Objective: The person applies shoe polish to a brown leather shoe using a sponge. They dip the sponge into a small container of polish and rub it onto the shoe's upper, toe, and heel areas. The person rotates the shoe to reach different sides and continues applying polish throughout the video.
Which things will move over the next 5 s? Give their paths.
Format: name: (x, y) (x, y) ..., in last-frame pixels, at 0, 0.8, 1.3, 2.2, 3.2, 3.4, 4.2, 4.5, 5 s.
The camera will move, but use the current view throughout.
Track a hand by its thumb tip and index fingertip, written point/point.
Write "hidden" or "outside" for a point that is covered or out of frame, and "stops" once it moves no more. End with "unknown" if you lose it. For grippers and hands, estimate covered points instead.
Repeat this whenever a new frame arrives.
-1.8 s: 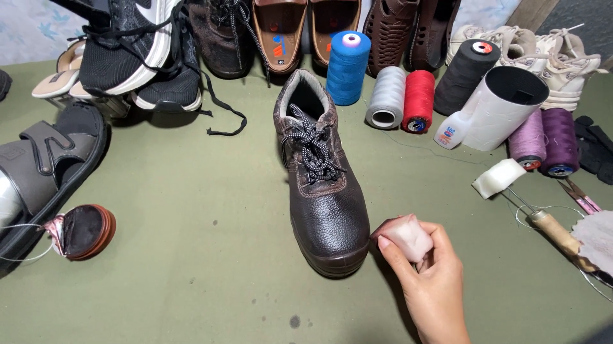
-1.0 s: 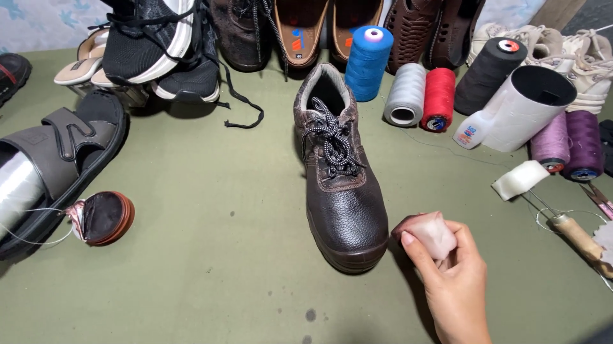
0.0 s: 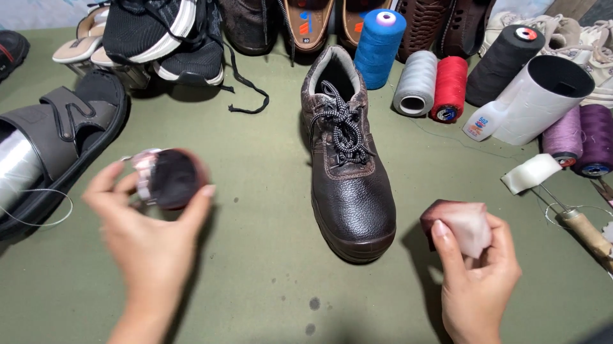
polish-stained white sponge: (458, 225) (236, 200) (240, 199) (240, 204) (248, 204) (251, 207) (240, 204) (244, 210) (250, 216)
round shoe polish tin: (172, 179) (218, 194) (224, 189) (231, 193) (236, 192) (239, 194) (231, 193) (234, 193) (238, 194)
left hand: (209, 193)/(123, 167) (251, 221)/(187, 172) (249, 222)/(182, 168) (251, 223)/(186, 168) (257, 218)/(198, 171) (259, 222)/(197, 172) (253, 222)/(185, 166) (251, 220)/(186, 166) (252, 218)/(199, 167)
right hand: (440, 227)/(463, 218) (234, 215)/(252, 181) (247, 208)/(249, 179) (247, 223)/(247, 196) (251, 219)/(252, 195) (254, 222)/(252, 204) (248, 226)/(244, 194) (246, 224)/(239, 202) (252, 226)/(248, 214)

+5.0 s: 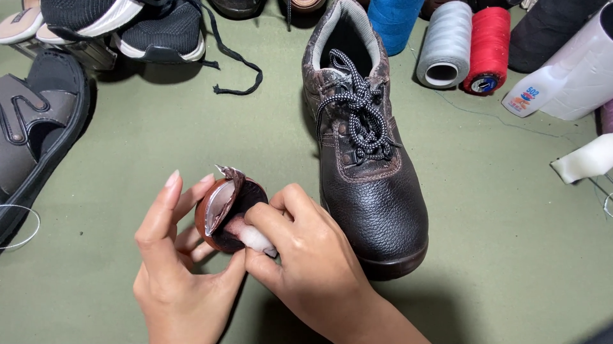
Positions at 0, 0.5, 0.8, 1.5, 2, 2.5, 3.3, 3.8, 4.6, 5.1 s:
polish-stained white sponge: (249, 234) (254, 225) (253, 221) (225, 228) (178, 279) (173, 282) (190, 268) (178, 286) (207, 260) (211, 256)
round shoe polish tin: (231, 213) (234, 213) (232, 214) (212, 216) (169, 264) (163, 270) (179, 269) (176, 269) (176, 263) (179, 269)
left hand: (252, 235)/(175, 182) (261, 235)/(177, 182) (261, 238)/(176, 178) (241, 250)/(142, 178) (205, 309)/(82, 257) (138, 296)/(81, 280) (72, 260)/(57, 209) (99, 271)/(138, 244) (207, 293)/(100, 259) (166, 287)/(103, 252)
right hand: (252, 246)/(247, 231) (256, 244)/(249, 214) (258, 236)/(259, 211) (237, 245)/(235, 206) (207, 281)/(196, 279) (208, 277)/(197, 272) (191, 303)/(182, 294) (200, 299)/(198, 288) (235, 267)/(225, 264) (241, 258)/(221, 253)

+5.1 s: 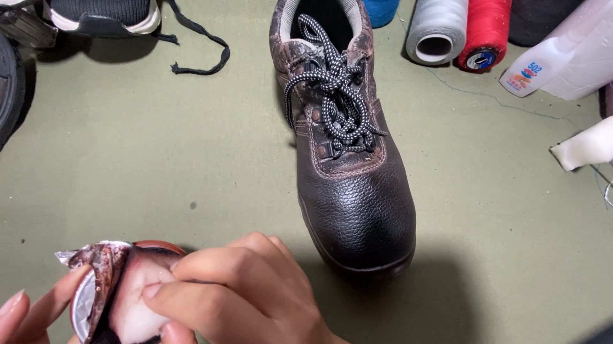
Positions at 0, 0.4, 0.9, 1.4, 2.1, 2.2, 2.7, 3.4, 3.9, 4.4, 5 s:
polish-stained white sponge: (141, 297) (149, 296) (141, 305) (130, 314) (123, 320) (122, 321) (125, 312) (137, 298) (154, 281) (132, 308) (154, 297)
round shoe polish tin: (129, 291) (132, 289) (146, 293) (132, 293) (137, 292) (143, 288) (125, 301) (81, 298) (128, 295) (118, 293) (153, 284)
left hand: (109, 317)/(27, 279) outside/(30, 292) (127, 340)/(44, 304) (156, 311)/(22, 292) (129, 326)/(25, 300) (84, 329)/(36, 304) (110, 328)/(13, 311) (152, 285)/(23, 295) (91, 325)/(27, 297) (131, 329)/(22, 301) (159, 323)/(60, 284)
right hand: (181, 299)/(160, 288) (185, 299)/(162, 299) (168, 308)/(145, 299) (165, 318)/(145, 306) (152, 324)/(133, 326) (136, 338)/(115, 340) (159, 321)/(136, 315) (178, 305)/(171, 279) (171, 305)/(189, 258) (170, 311)/(134, 276) (176, 303)/(165, 289)

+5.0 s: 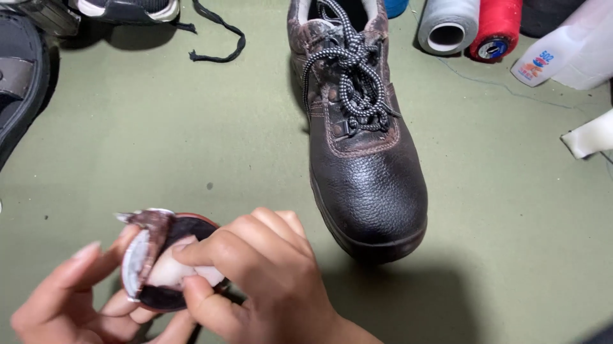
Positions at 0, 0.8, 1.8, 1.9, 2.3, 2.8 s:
polish-stained white sponge: (177, 267) (161, 280) (178, 241) (156, 267) (161, 265) (206, 229)
round shoe polish tin: (172, 260) (157, 261) (143, 257) stops
left hand: (178, 296)/(87, 256) (200, 295)/(60, 253) (41, 299)/(45, 253) (35, 305)/(43, 254) (55, 313)/(43, 256) (183, 284)/(38, 245)
right hand: (197, 273)/(187, 259) (201, 279)/(178, 282) (160, 318)/(146, 296) (152, 314)/(140, 290) (157, 304)/(133, 279) (222, 260)/(230, 206)

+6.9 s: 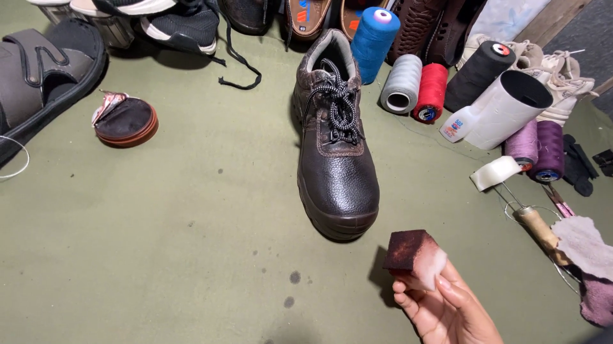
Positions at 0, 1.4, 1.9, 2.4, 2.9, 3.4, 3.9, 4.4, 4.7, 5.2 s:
polish-stained white sponge: (415, 258) (437, 246) (501, 196) (546, 205) (471, 196) (417, 168) (404, 177) (404, 179) (403, 181) (403, 189)
dark brown leather lace-up shoe: (336, 140) (336, 140) (336, 140) (336, 140) (336, 140) (336, 140) (336, 140) (336, 140) (336, 140) (338, 156)
right hand: (439, 279)/(414, 246) (458, 262)/(434, 236) (506, 221)/(515, 213) (570, 243)/(563, 220) (469, 215)/(490, 181) (425, 181)/(435, 151) (419, 189)/(404, 166) (419, 188)/(410, 181) (418, 191)/(407, 177) (420, 204)/(408, 187)

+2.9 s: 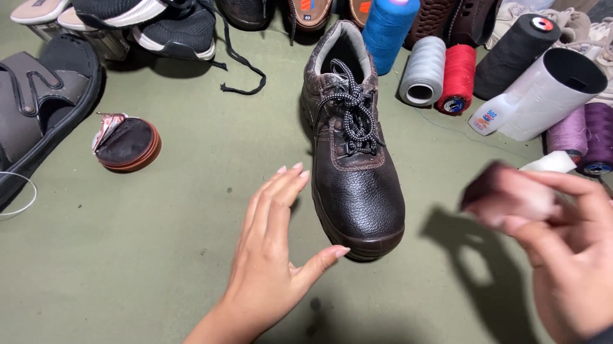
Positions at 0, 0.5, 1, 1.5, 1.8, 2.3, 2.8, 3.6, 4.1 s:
polish-stained white sponge: (508, 196) (444, 170) (428, 180) (428, 183) (427, 185) (428, 194) (442, 238) (433, 294) (476, 282)
dark brown leather lace-up shoe: (354, 148) (354, 148) (354, 148) (354, 148) (354, 148) (352, 160) (357, 205) (361, 282) (361, 258)
left hand: (344, 248)/(304, 177) (352, 263)/(306, 177) (336, 242)/(307, 176) (351, 264)/(312, 184) (370, 273)/(300, 175) (375, 274)/(309, 184) (392, 312)/(308, 232) outside/(300, 287) outside/(315, 290)
right hand: (507, 219)/(532, 178) (455, 186)/(466, 149) (447, 194)/(427, 166) (447, 193)/(436, 184) (446, 196)/(432, 180) (449, 210)/(434, 190) (464, 259)/(444, 228) (460, 314)/(437, 295) (512, 315)/(498, 262)

